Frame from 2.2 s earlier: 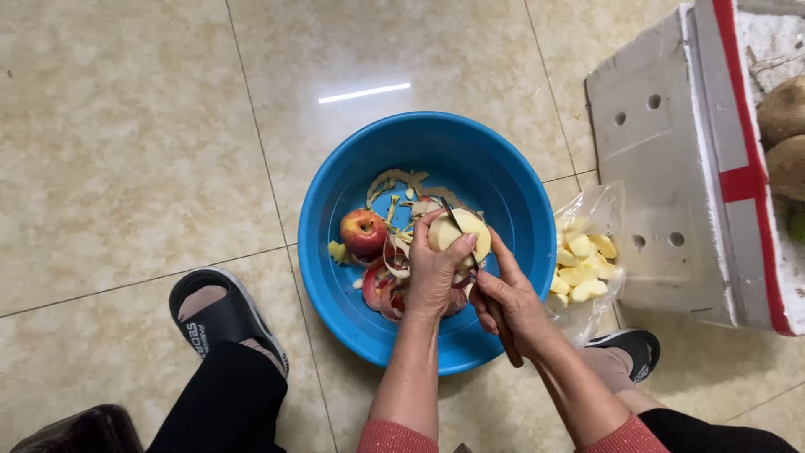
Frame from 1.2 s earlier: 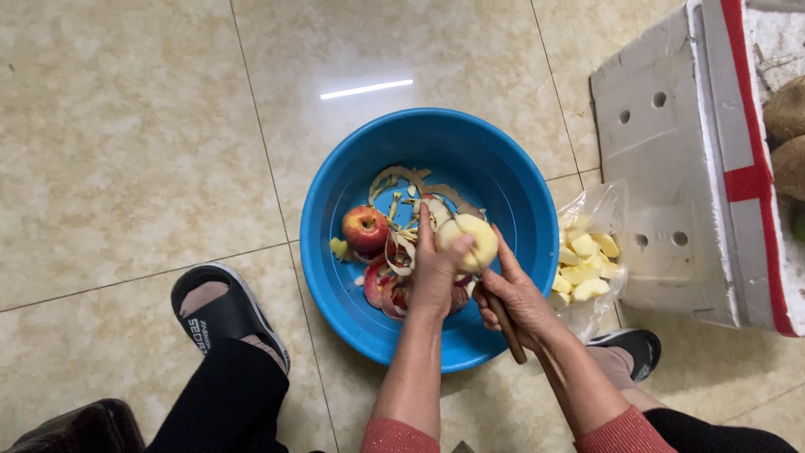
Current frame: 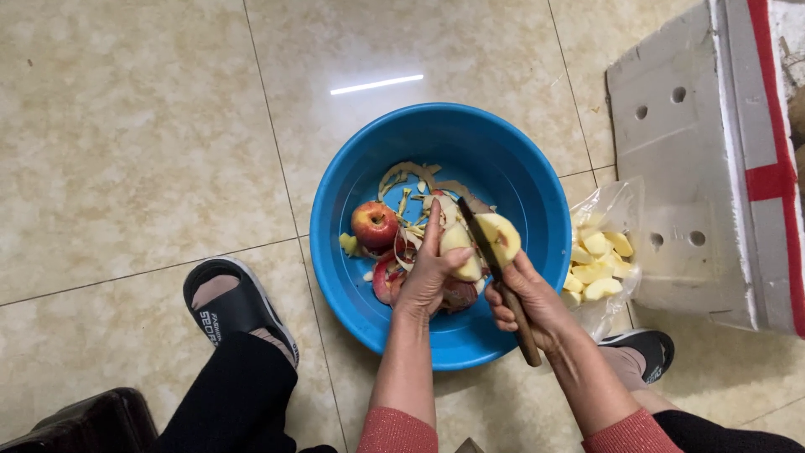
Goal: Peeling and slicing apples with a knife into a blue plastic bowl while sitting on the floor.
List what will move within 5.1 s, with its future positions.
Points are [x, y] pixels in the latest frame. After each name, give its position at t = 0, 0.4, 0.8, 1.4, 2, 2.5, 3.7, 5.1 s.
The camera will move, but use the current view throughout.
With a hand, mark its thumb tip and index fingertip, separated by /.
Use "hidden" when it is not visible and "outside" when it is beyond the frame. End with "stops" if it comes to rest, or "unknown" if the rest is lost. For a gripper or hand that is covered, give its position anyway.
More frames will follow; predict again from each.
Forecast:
wooden-handled knife: [499, 279] [505, 267] [503, 269] [498, 274] [517, 271] [512, 267] [412, 259] [456, 255]
peeled apple: [462, 250] [423, 247] [438, 231] [469, 232] [456, 245] [424, 231] [313, 219] [424, 216]
left hand: [469, 247]/[434, 199] [387, 230]/[421, 217] [405, 208]/[432, 210] [435, 206]/[450, 213] [429, 233]/[438, 218] [404, 212]/[409, 213] [260, 214]/[295, 207] [414, 210]/[412, 202]
right hand: [509, 262]/[502, 236] [509, 244]/[502, 243] [506, 264]/[506, 214] [497, 272]/[502, 215] [536, 241]/[486, 242] [525, 241]/[481, 229] [401, 267]/[396, 234] [457, 251]/[464, 199]

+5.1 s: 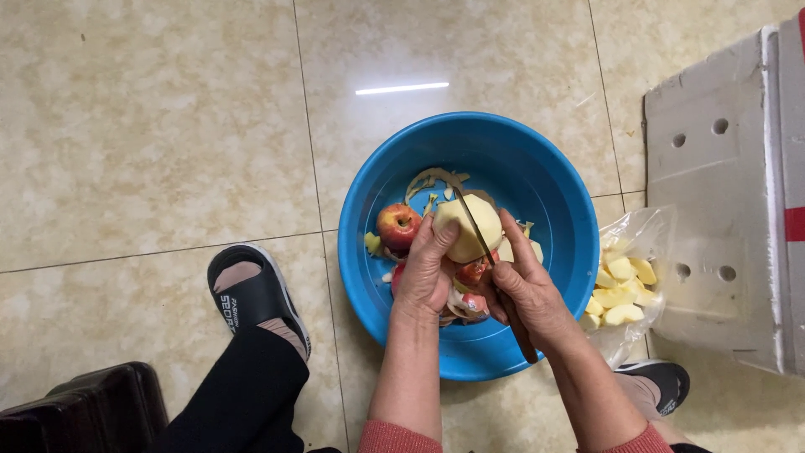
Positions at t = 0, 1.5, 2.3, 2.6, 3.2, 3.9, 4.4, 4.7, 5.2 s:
wooden-handled knife: [494, 269] [581, 274] [496, 274] [494, 273] [494, 278] [530, 277] [534, 275] [499, 293] [508, 286]
peeled apple: [467, 228] [445, 248] [473, 240] [472, 236] [472, 235] [474, 254] [461, 252] [469, 246] [474, 242]
left hand: [458, 221]/[454, 212] [419, 238]/[445, 228] [451, 224]/[458, 217] [451, 218]/[458, 211] [496, 232]/[477, 214] [458, 236]/[468, 237] [451, 230]/[463, 233] [453, 230]/[459, 230] [457, 223]/[470, 223]
right hand: [498, 267]/[506, 214] [628, 228]/[582, 279] [492, 258]/[500, 220] [490, 256]/[497, 215] [489, 261]/[500, 223] [545, 252]/[517, 242] [536, 252]/[546, 226] [480, 303]/[489, 245] [485, 300]/[492, 244]

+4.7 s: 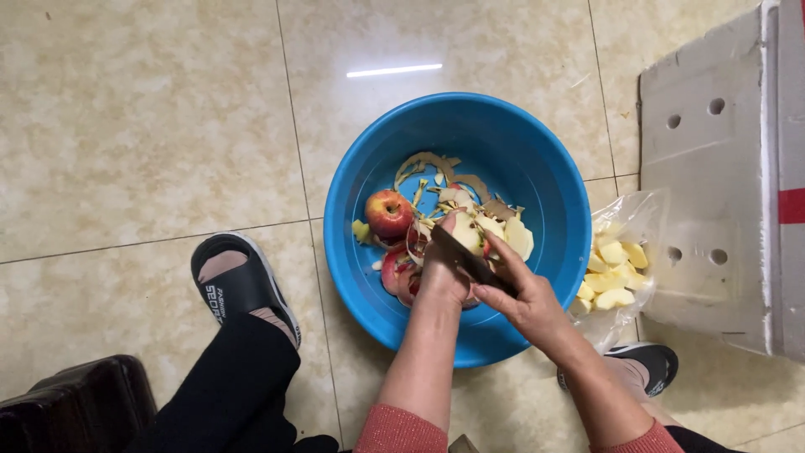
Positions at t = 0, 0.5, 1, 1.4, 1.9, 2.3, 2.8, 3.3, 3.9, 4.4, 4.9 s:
wooden-handled knife: [496, 282] [506, 275] [500, 269] [501, 267] [532, 286] [523, 263] [524, 262] [524, 264] [528, 261] [509, 257] [505, 258]
peeled apple: [465, 233] [471, 228] [474, 233] [477, 236] [492, 224] [503, 220] [500, 212] [505, 207] [510, 220] [487, 225] [478, 227]
left hand: [449, 216]/[456, 216] [455, 209]/[467, 210] [461, 201]/[481, 196] [471, 209]/[491, 200] [485, 225]/[471, 191] [496, 249]/[505, 205] [493, 243]/[501, 207] [506, 237]/[503, 214] [502, 246]/[502, 223] [482, 248]/[481, 224] [478, 247]/[476, 226]
right hand: [476, 292]/[487, 232] [482, 288]/[490, 232] [494, 281]/[498, 223] [501, 270]/[492, 231] [525, 294]/[532, 224] [504, 273]/[525, 215] [495, 268]/[515, 216] [517, 262]/[530, 211] [526, 253]/[529, 216] [506, 250]/[507, 218] [500, 252]/[500, 218]

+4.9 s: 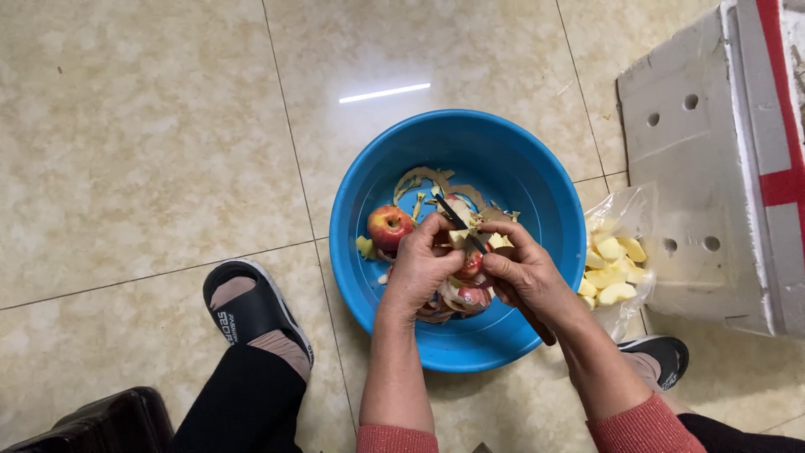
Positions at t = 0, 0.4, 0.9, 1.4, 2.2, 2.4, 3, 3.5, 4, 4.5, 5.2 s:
wooden-handled knife: [492, 262] [492, 262] [495, 260] [537, 275] [633, 294] [622, 291] [645, 305] [612, 373] [593, 384] [572, 377] [545, 348]
peeled apple: [460, 235] [463, 236] [469, 238] [481, 242] [625, 273] [609, 273] [609, 273] hidden hidden hidden hidden
peeled apple wedge: hidden hidden hidden hidden [494, 249] [494, 249] [484, 256] [532, 273] [534, 304] [524, 308] [536, 312]
left hand: [465, 254]/[460, 235] [464, 256]/[460, 232] [465, 261]/[465, 236] [481, 258]/[473, 227] [481, 246]/[467, 218] [458, 253]/[447, 230] [488, 277]/[497, 255] [516, 237]/[519, 232] [515, 275]/[511, 272] [506, 275]/[514, 270] [522, 275]/[499, 295]
right hand: [485, 257]/[483, 224] [484, 257]/[485, 220] [489, 251]/[489, 224] [513, 242]/[539, 193] [607, 297]/[650, 251] [598, 288]/[642, 252] [628, 299]/[666, 268] [591, 341]/[598, 275] [572, 407]/[567, 328] [548, 398]/[552, 330] [542, 364]/[532, 316]

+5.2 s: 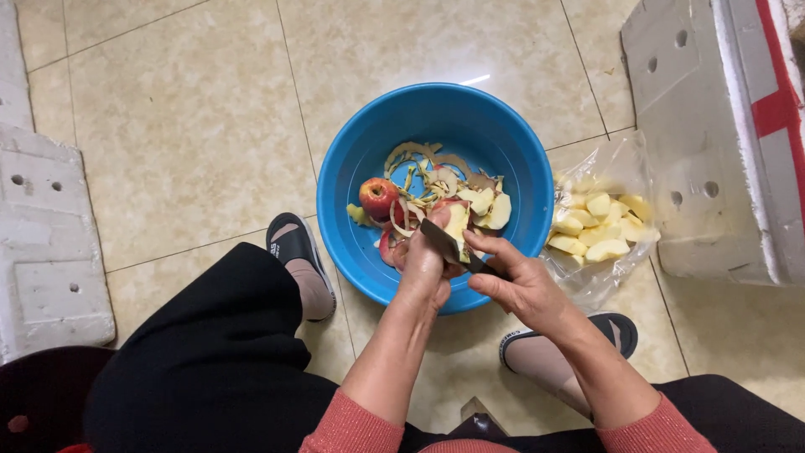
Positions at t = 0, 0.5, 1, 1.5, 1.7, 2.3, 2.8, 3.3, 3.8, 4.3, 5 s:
wooden-handled knife: [478, 267] [494, 275] [493, 255] [498, 261] [496, 269] [505, 277] [527, 269] [650, 239] [650, 224] [579, 230] [516, 277]
peeled apple wedge: [457, 229] [463, 223] [471, 214] [467, 218] [464, 220] [452, 222] [481, 230] [600, 241] stops
peeled apple wedge: [478, 200] [478, 200] [478, 200] [478, 200] [478, 200] [478, 200] [478, 200] [478, 200] [485, 204] [482, 177] [477, 224]
left hand: [448, 200]/[442, 226] [450, 210]/[449, 190] [457, 234]/[468, 199] [464, 233]/[457, 199] [468, 233]/[456, 197] [451, 235]/[444, 204] [477, 256]/[453, 211] [437, 233]/[428, 217] [470, 230]/[478, 206] [475, 188]/[471, 188] [463, 216]/[464, 204]
right hand: [473, 281]/[465, 238] [482, 284]/[483, 219] [477, 267]/[490, 208] [488, 251]/[490, 209] [486, 256]/[493, 205] [482, 233]/[478, 207] [497, 226]/[531, 180] [615, 229]/[674, 186] [628, 212]/[683, 174] [562, 221]/[594, 170] [488, 299]/[489, 231]

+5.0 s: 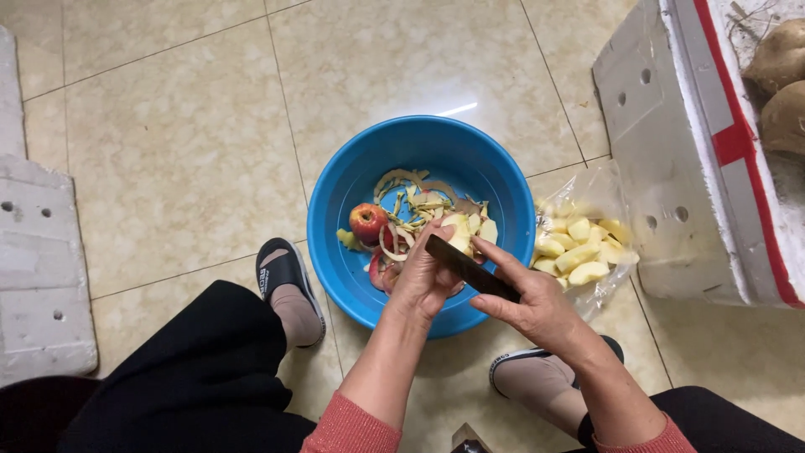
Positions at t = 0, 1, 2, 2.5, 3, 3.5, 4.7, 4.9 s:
wooden-handled knife: [497, 287] [475, 285] [479, 261] [481, 264] [486, 265] [478, 274] [482, 299] [527, 307]
peeled apple wedge: [458, 234] [422, 236] [458, 209] [456, 206] [453, 213] [452, 216] [436, 230] [495, 240]
left hand: [448, 230]/[449, 219] [432, 218]/[441, 231] [454, 247]/[452, 206] [452, 246]/[450, 204] [452, 249]/[449, 209] [457, 252]/[435, 213] [426, 260]/[410, 227] [485, 273]/[471, 236]
right hand: [471, 307]/[472, 243] [461, 298]/[455, 242] [454, 273]/[468, 215] [454, 277]/[471, 215] [472, 256]/[479, 213] [465, 262]/[467, 217] [452, 254]/[474, 218] [500, 260]/[527, 214]

